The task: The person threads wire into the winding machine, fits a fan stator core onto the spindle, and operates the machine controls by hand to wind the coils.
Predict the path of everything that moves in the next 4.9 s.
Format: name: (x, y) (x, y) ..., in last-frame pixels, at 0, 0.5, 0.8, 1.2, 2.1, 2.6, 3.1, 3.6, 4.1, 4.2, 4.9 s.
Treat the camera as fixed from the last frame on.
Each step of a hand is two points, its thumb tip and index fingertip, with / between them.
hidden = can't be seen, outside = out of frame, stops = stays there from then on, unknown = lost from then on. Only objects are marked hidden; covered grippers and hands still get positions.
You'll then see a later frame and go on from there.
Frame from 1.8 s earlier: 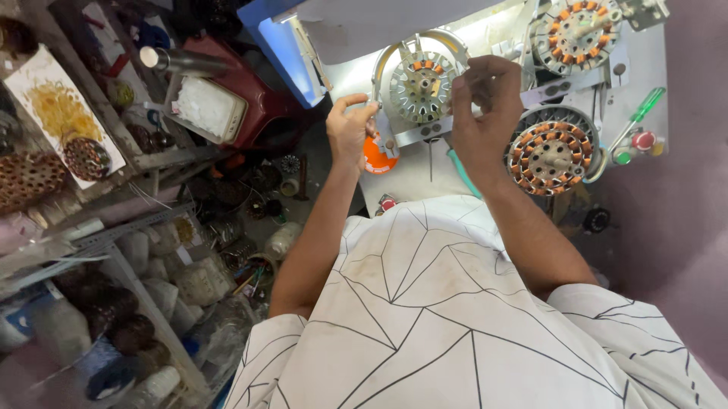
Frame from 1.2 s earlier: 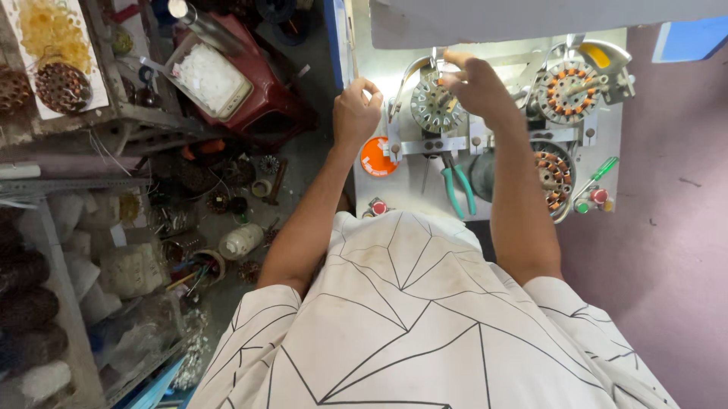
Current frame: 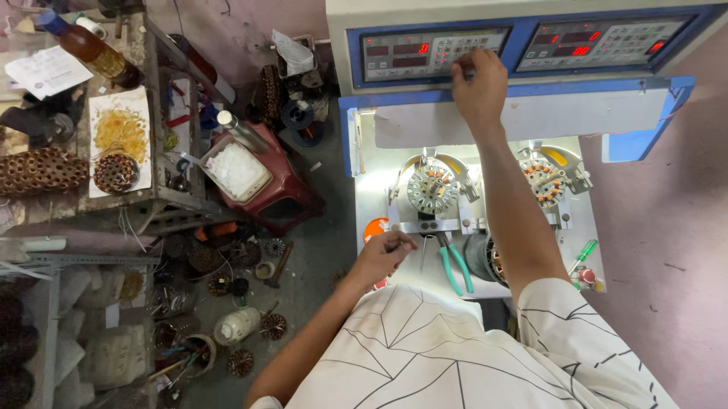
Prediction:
thin copper wire: (416, 242) (398, 232) (406, 240) (400, 254) (425, 278) (418, 275) (422, 275) (434, 234) (430, 242) (430, 242) (425, 235)
left hand: (408, 245)/(413, 247) (394, 232)/(398, 234) (400, 244)/(404, 244) (393, 262)/(395, 255) (415, 287)/(421, 277) (411, 283)/(416, 274) (416, 283)/(420, 274) (410, 273)/(401, 261) (386, 287)/(376, 273) (384, 287)/(375, 273) (419, 210)/(423, 205)
right hand: (456, 67)/(461, 67) (445, 71)/(463, 83) (457, 61)/(467, 77) (444, 72)/(462, 78) (401, 89)/(421, 87) (392, 88)/(406, 86) (409, 103)/(419, 104) (441, 239)/(433, 236) (436, 250)/(428, 242) (435, 250)/(429, 243) (430, 263)/(428, 260)

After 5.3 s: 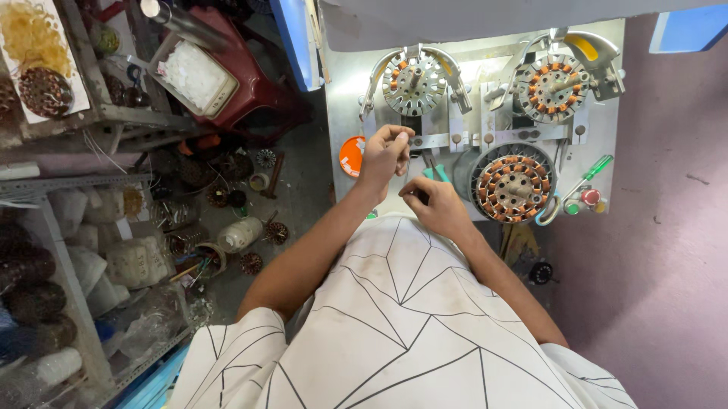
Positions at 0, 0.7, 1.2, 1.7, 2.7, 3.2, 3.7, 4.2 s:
thin metal hex key: (407, 169) (407, 169) (396, 154) (421, 124) (429, 109) (454, 100) (471, 110) (463, 113)
left hand: (406, 135)/(412, 135) (370, 192)/(370, 190) (362, 169)/(356, 167) (410, 111)/(408, 115) (404, 88)/(399, 83) (403, 89)/(399, 83) (401, 94)/(399, 89) (393, 86)/(394, 85)
right hand: (407, 197)/(405, 194) (413, 168)/(415, 165) (397, 165)/(388, 157) (416, 133)/(414, 133) (411, 119)/(408, 126) (432, 112)/(428, 121) (444, 119)/(447, 125) (451, 109)/(450, 117)

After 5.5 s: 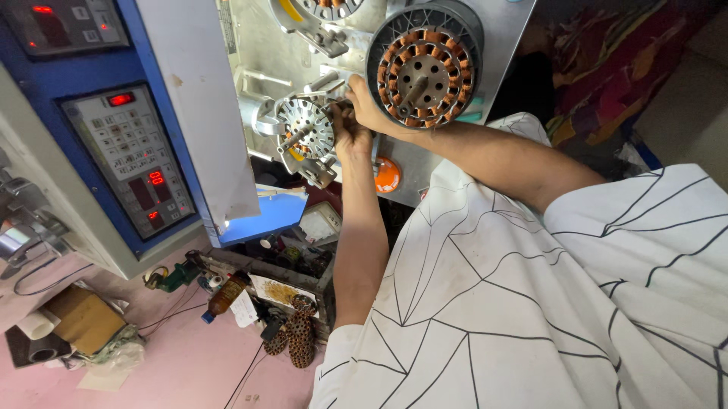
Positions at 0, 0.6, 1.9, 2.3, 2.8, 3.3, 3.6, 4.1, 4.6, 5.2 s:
thin metal hex key: (340, 100) (300, 210) stops
thin copper wire: hidden hidden (264, 49) (274, 61) (256, 54) (285, 115) (300, 107) (304, 113) (320, 105) (315, 98)
left hand: (333, 103)/(334, 102) (241, 131)/(237, 128) (255, 136)/(247, 138) (252, 143)/(243, 148) (261, 132)/(256, 134) (295, 171)/(300, 176) (400, 178)/(389, 182) (410, 188)/(392, 184) (417, 181)/(400, 177) (303, 84)/(310, 78)
right hand: (346, 89)/(351, 87) (388, 141)/(399, 131) (255, 45)/(262, 38) (263, 57)/(258, 52) (251, 60)/(249, 54) (289, 118)/(285, 113) (310, 111)/(299, 102) (311, 117)/(304, 110) (325, 104)/(320, 102) (325, 125)/(324, 119)

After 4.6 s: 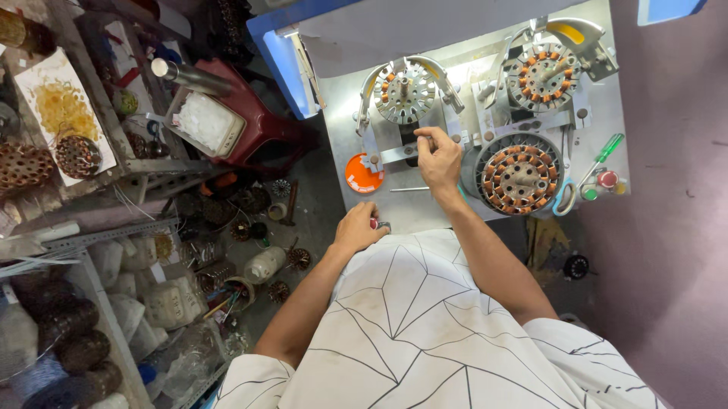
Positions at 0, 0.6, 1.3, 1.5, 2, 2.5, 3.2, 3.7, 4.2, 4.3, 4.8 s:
thin copper wire: (416, 133) (425, 129) (427, 95) (433, 92) (439, 92) (427, 100) (448, 94) (428, 101) stops
left hand: (387, 231)/(376, 216) (422, 111)/(422, 112) (416, 91)/(411, 90) (427, 69)/(425, 76) (437, 69)/(440, 76) (418, 89)/(416, 80) (440, 86)/(441, 81) (425, 97)/(426, 87) (426, 108)/(417, 107) (424, 105)/(418, 106) (422, 99)/(419, 103)
right hand: (420, 137)/(417, 131) (423, 152)/(422, 147) (439, 109)/(437, 106) (437, 113)/(436, 108) (432, 115)/(432, 112) (431, 115)/(430, 109) (430, 115)/(429, 114) (429, 116)/(427, 109) (426, 116)/(425, 118) (426, 118)/(425, 118) (422, 110)/(421, 112)

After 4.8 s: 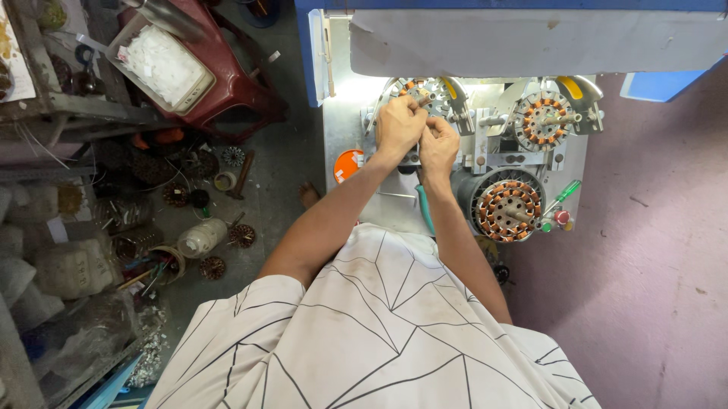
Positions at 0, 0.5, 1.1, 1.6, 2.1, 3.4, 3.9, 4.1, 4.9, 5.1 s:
thin copper wire: (427, 118) (417, 122) (418, 133) (407, 188) (403, 189) (402, 195) (386, 191) (384, 185) (398, 171) (407, 192)
left hand: (421, 110)/(416, 114) (412, 107)/(410, 107) (423, 89)/(416, 85) (403, 188)/(402, 184) (398, 187)/(401, 182) (393, 198)/(398, 198) (364, 155)/(370, 157) (356, 138)/(361, 141) (370, 150)/(379, 149) (394, 187)/(402, 184)
right hand: (418, 121)/(416, 122) (418, 141)/(421, 133) (414, 166)/(418, 153) (412, 185)/(423, 176) (403, 204)/(404, 202) (404, 215)/(404, 193) (398, 225)/(395, 223) (400, 230)/(398, 227) (411, 189)/(405, 189) (420, 195)/(418, 191)

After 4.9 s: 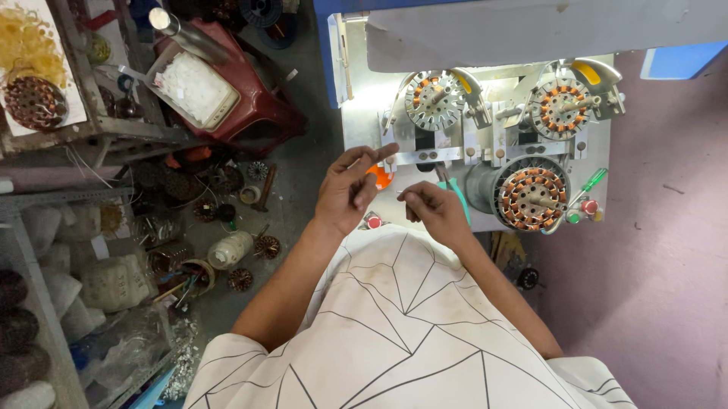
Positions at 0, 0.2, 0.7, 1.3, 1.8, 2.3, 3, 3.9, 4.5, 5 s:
thin copper wire: (394, 180) (404, 199) (404, 203) (400, 201) (403, 184) (409, 186) (401, 187) (398, 202) (412, 210) (433, 226)
left hand: (365, 160)/(373, 160) (391, 195)/(398, 191) (393, 207)/(401, 204) (393, 202)/(395, 199) (394, 185)/(397, 187) (395, 193)/(399, 190) (386, 188)/(389, 187) (399, 208)/(389, 190) (404, 214)/(404, 203) (425, 232)/(426, 221)
right hand: (408, 196)/(402, 196) (417, 201)/(414, 197) (409, 199)/(409, 197) (402, 206)/(406, 208) (410, 194)/(411, 189) (415, 199)/(419, 192) (411, 195)/(410, 190) (407, 221)/(410, 206) (412, 220)/(414, 210) (433, 234)/(437, 227)

